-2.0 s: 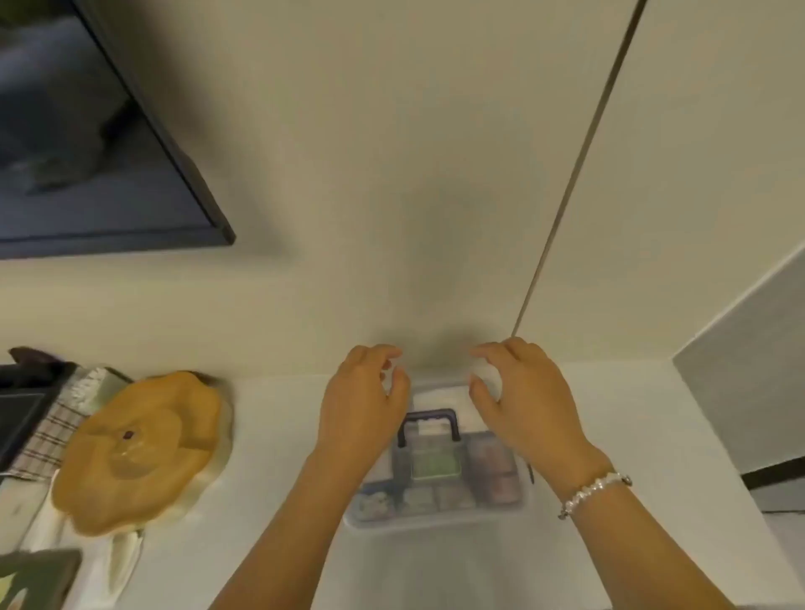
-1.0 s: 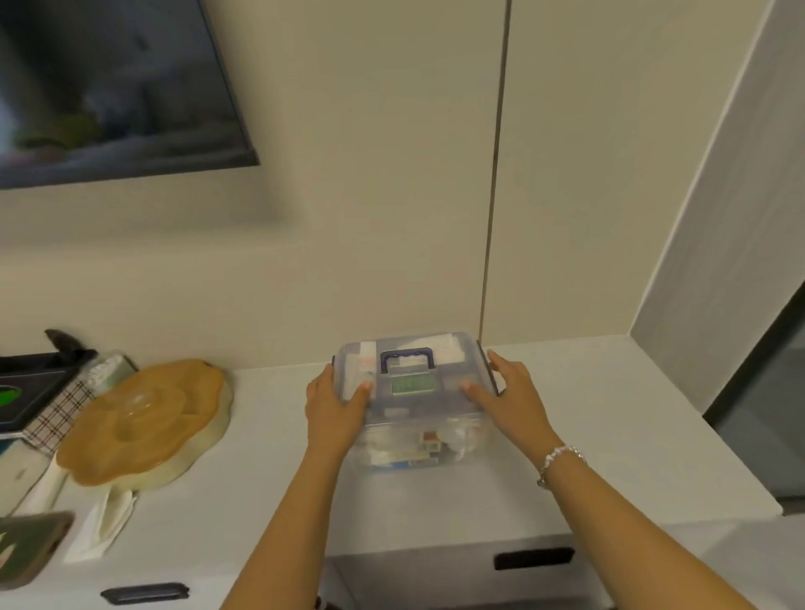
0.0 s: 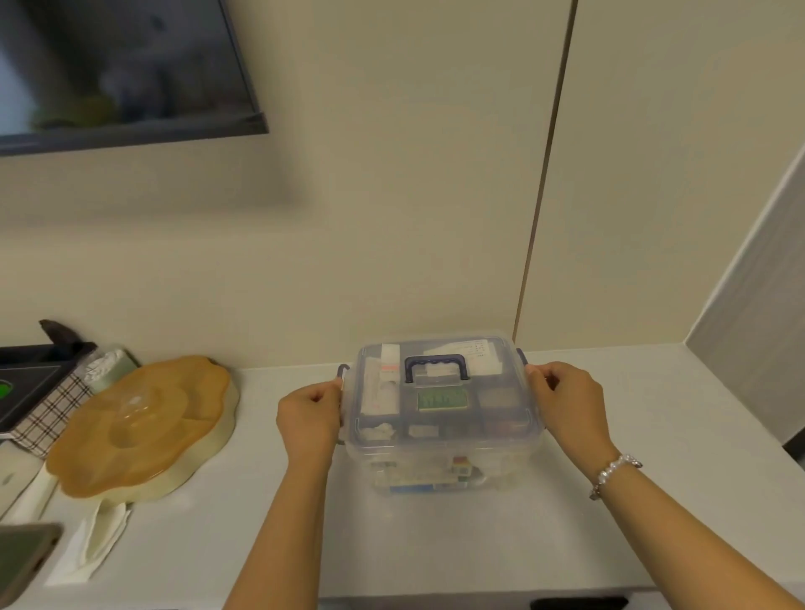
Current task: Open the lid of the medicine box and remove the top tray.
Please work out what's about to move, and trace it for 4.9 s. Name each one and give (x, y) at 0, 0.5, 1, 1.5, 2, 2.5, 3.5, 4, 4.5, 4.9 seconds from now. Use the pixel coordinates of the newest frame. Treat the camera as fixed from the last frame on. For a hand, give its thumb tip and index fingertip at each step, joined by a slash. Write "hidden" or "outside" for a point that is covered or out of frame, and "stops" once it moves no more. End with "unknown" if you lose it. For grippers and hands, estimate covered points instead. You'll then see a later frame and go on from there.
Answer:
clear lid with purple handle: (439, 389) (441, 387) (453, 359) (581, 345) (698, 364) (696, 414) (652, 441) stops
left hand: (339, 375)/(337, 411) (353, 367)/(346, 362) (365, 342)/(380, 338) (471, 308)/(447, 289) (570, 330)/(544, 339) (632, 429)/(585, 382) (561, 388)/(562, 368) (431, 389)/(415, 371) (373, 381)/(365, 367) (367, 380)/(346, 367)
right hand: (531, 363)/(532, 393) (530, 364)/(525, 353) (541, 347)/(539, 335) (730, 325)/(678, 304) outside/(775, 334) outside/(788, 418) (653, 377)/(635, 365) (518, 401)/(520, 376) (514, 392)/(517, 393) (509, 382)/(528, 381)

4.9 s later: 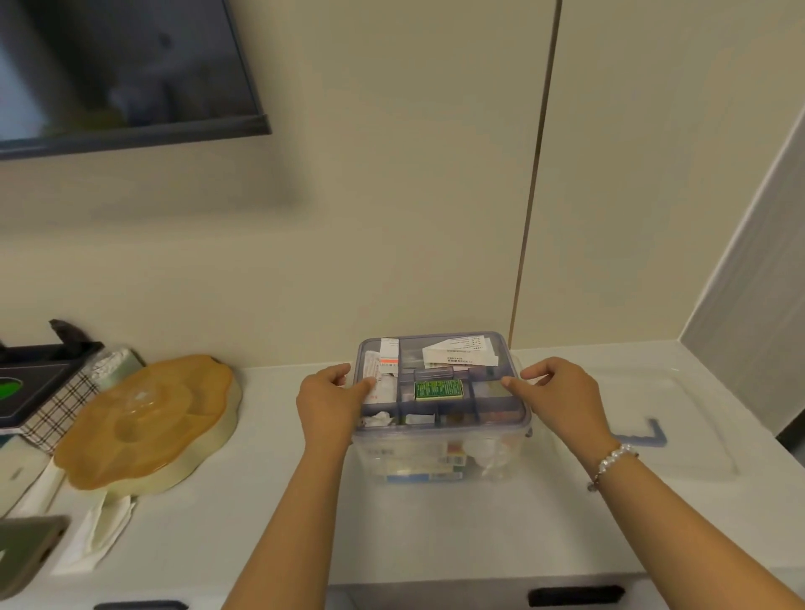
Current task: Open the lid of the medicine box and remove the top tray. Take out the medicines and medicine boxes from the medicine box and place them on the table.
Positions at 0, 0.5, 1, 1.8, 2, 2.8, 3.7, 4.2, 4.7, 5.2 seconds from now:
purple compartment tray: (439, 382) (440, 371) (543, 367) (649, 413) (637, 416) (633, 392) (622, 389) stops
white medicine carton with green landscape picture: hidden hidden hidden (433, 412) (433, 412) (433, 412) (433, 412) (422, 408) (406, 411) (424, 397)
left hand: (365, 373)/(345, 362) (357, 361)/(362, 350) (453, 348)/(448, 335) (597, 415)/(572, 388) (589, 417)/(568, 391) (621, 411)/(592, 371) (429, 391)/(428, 386) (420, 387)/(417, 405) (412, 394)/(416, 387) (405, 365)/(403, 343)
right hand: (504, 374)/(522, 373) (513, 360)/(513, 357) (627, 359)/(621, 350) (734, 423)/(718, 411) (728, 437)/(701, 417) (693, 405)/(688, 381) (502, 402)/(492, 386) (453, 389)/(449, 378) (427, 398)/(429, 385) (450, 361)/(457, 354)

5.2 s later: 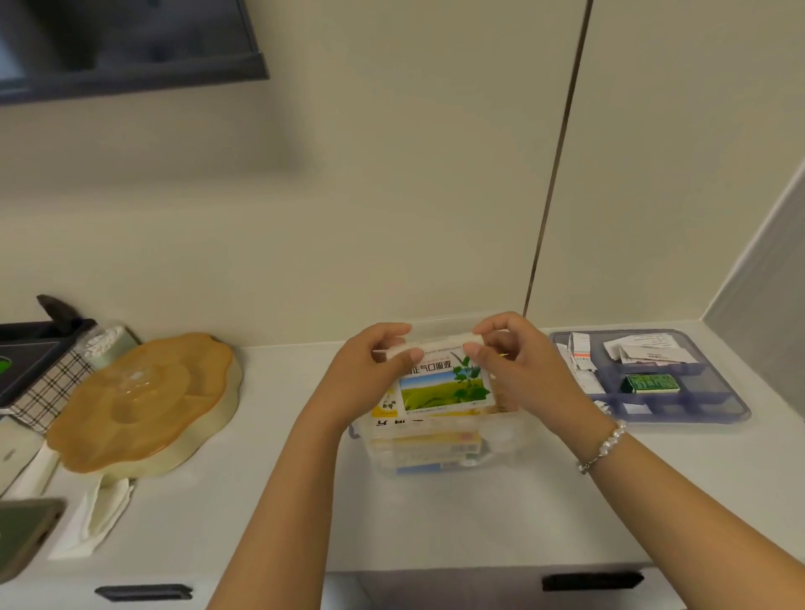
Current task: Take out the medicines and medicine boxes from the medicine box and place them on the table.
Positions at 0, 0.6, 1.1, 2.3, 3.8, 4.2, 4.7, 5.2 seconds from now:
white medicine carton with green landscape picture: (441, 379) (676, 434) (673, 481) (670, 433) stops
pill bottle with tan label: (492, 386) (492, 386) (492, 386) (492, 386) (486, 356) (491, 349) (491, 348) (497, 354)
left hand: (418, 344)/(415, 321) (614, 409)/(601, 388) (614, 455)/(613, 451) (637, 411)/(622, 389) (480, 333)/(468, 328) (434, 350)/(437, 358) (436, 368)/(420, 346) (436, 374)/(411, 354)
right hand: (466, 340)/(474, 332) (695, 395)/(687, 391) (678, 442)/(689, 450) (676, 395)/(684, 373) (489, 369)/(494, 329) (476, 357)/(486, 323) (476, 357)/(488, 323) (486, 364)/(494, 325)

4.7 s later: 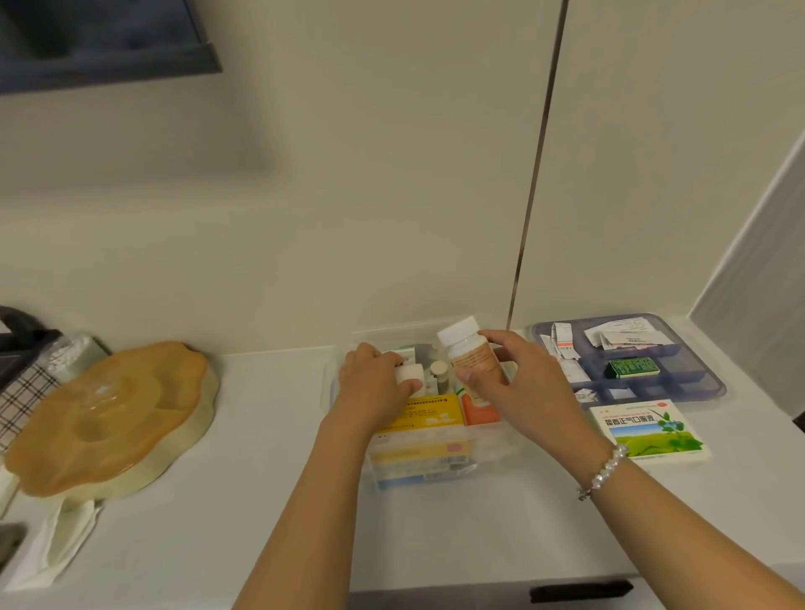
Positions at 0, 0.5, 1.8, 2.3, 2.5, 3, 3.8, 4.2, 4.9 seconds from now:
pill bottle with tan label: (473, 356) (477, 362) (681, 382) (668, 412) (661, 421) (634, 435) (582, 452) (579, 470) (579, 470)
white pill bottle with blue stripe: (406, 377) (414, 376) (637, 377) (620, 418) (594, 423) (596, 426) (596, 426) hidden hidden
yellow medicine carton: (419, 413) (419, 413) (419, 413) (419, 413) (419, 413) (419, 413) (419, 413) (438, 412) (468, 386)
left hand: (418, 375)/(402, 352) (419, 381)/(393, 361) (610, 335)/(638, 342) (628, 390)/(612, 376) (598, 396)/(584, 372) (613, 384)/(593, 352) (489, 373)/(502, 369) (439, 399)/(420, 415) (460, 348)/(458, 322)
right hand: (458, 366)/(471, 329) (467, 373)/(477, 331) (700, 389)/(693, 352) (673, 417)/(681, 381) (661, 429)/(677, 383) (629, 447)/(644, 390) (566, 443)/(603, 396) (495, 400)/(473, 392) (503, 353)/(501, 334)

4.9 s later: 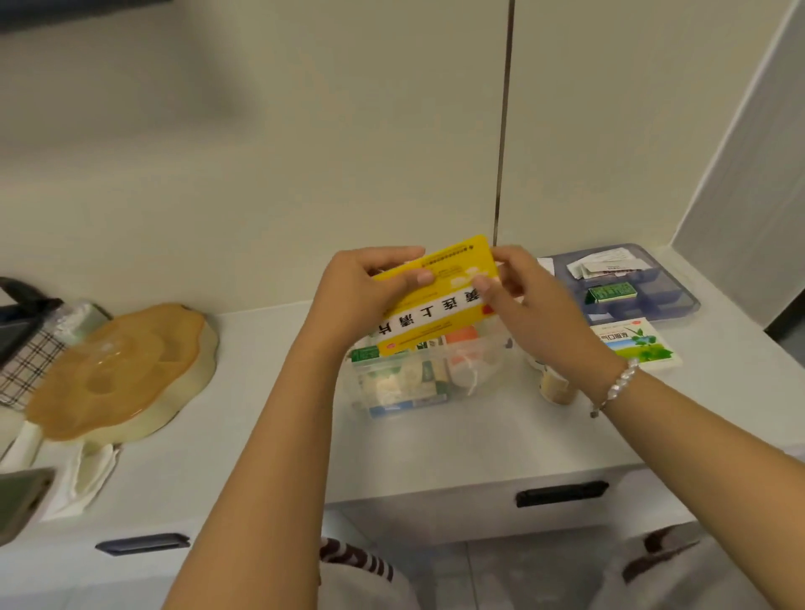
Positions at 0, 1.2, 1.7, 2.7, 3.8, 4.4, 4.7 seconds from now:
yellow medicine carton: (434, 294) (629, 332) (631, 334) (647, 336) stops
green and white medicine carton: (400, 367) (400, 367) (400, 367) (400, 357) (463, 280) (633, 273) (642, 308)
left hand: (430, 268)/(427, 244) (614, 336)/(595, 307) (612, 329)/(593, 306) (408, 336)/(405, 347) (454, 253)/(461, 246) (586, 280)/(579, 272) (602, 302)/(584, 294)
right hand: (472, 271)/(469, 254) (680, 307)/(665, 326) (662, 308)/(664, 313) (456, 311)/(453, 297) (495, 268)/(489, 258) (653, 259)/(643, 283) (660, 284)/(667, 290)

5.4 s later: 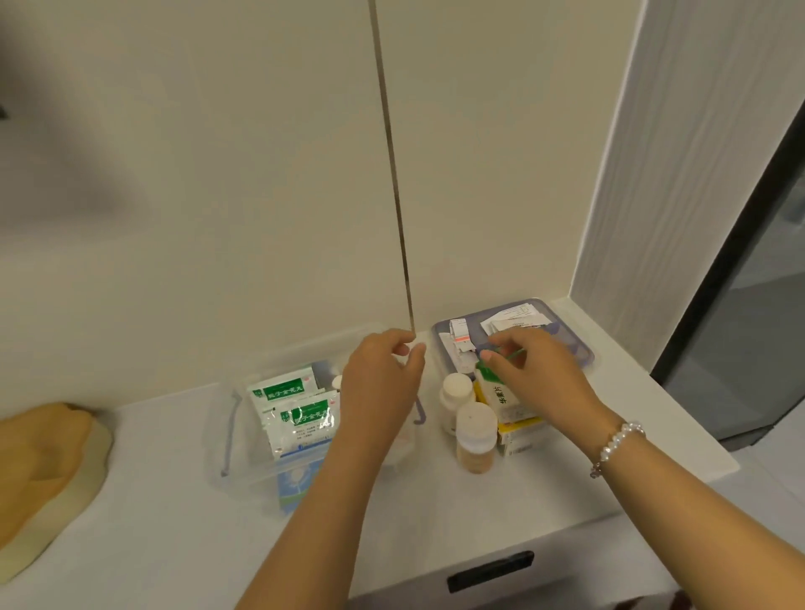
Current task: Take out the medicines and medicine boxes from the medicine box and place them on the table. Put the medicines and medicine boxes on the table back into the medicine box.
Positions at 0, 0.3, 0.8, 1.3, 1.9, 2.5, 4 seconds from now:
blue medicine carton with dandelion: (299, 482) (299, 482) (316, 472) (318, 454) (252, 401) (266, 540) (299, 538)
left hand: (418, 340)/(415, 331) (350, 378)/(350, 377) (318, 432)/(317, 439) (320, 436)/(319, 427) (245, 364)/(254, 375) (264, 488)/(265, 495) (439, 418)/(447, 420)
right hand: (481, 349)/(485, 342) (394, 371)/(393, 355) (356, 403)/(351, 402) (357, 401)/(351, 401) (333, 407)/(336, 404) (300, 479)/(312, 481) (503, 397)/(492, 385)

